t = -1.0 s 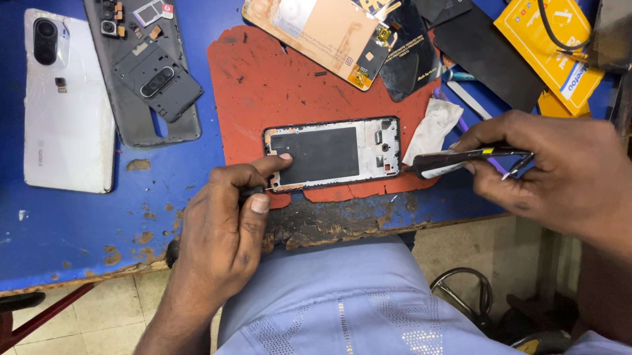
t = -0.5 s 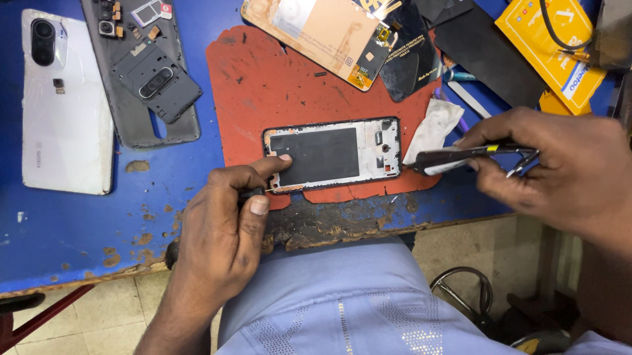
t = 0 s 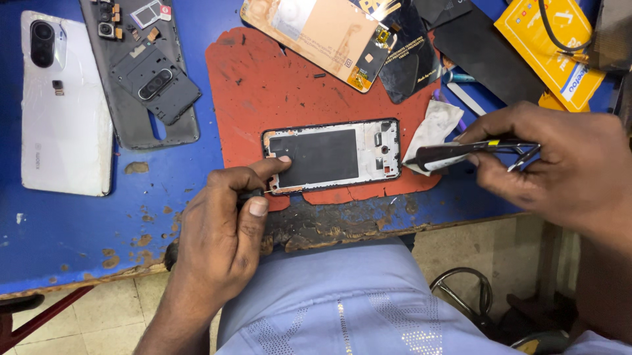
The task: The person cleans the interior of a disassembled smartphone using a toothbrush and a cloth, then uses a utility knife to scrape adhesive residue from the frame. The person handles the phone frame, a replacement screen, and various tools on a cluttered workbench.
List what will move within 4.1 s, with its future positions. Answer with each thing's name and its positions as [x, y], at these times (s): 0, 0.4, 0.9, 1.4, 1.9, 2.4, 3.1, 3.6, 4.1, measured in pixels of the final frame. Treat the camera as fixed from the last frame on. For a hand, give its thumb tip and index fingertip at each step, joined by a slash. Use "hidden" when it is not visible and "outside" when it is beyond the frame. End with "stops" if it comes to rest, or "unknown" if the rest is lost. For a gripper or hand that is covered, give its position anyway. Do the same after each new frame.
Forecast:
black glue tube with nozzle: [467, 151] [467, 152] [468, 147] [468, 142] [468, 139] [469, 137] [470, 130] [472, 125] [472, 122]
right hand: [474, 157]/[479, 133] [475, 153]/[478, 131] [478, 152]/[478, 128] [477, 149]/[479, 125] [477, 144]/[480, 121] [475, 143]/[478, 120] [471, 135]/[478, 111] [473, 132]/[482, 109] [473, 124]/[481, 102]

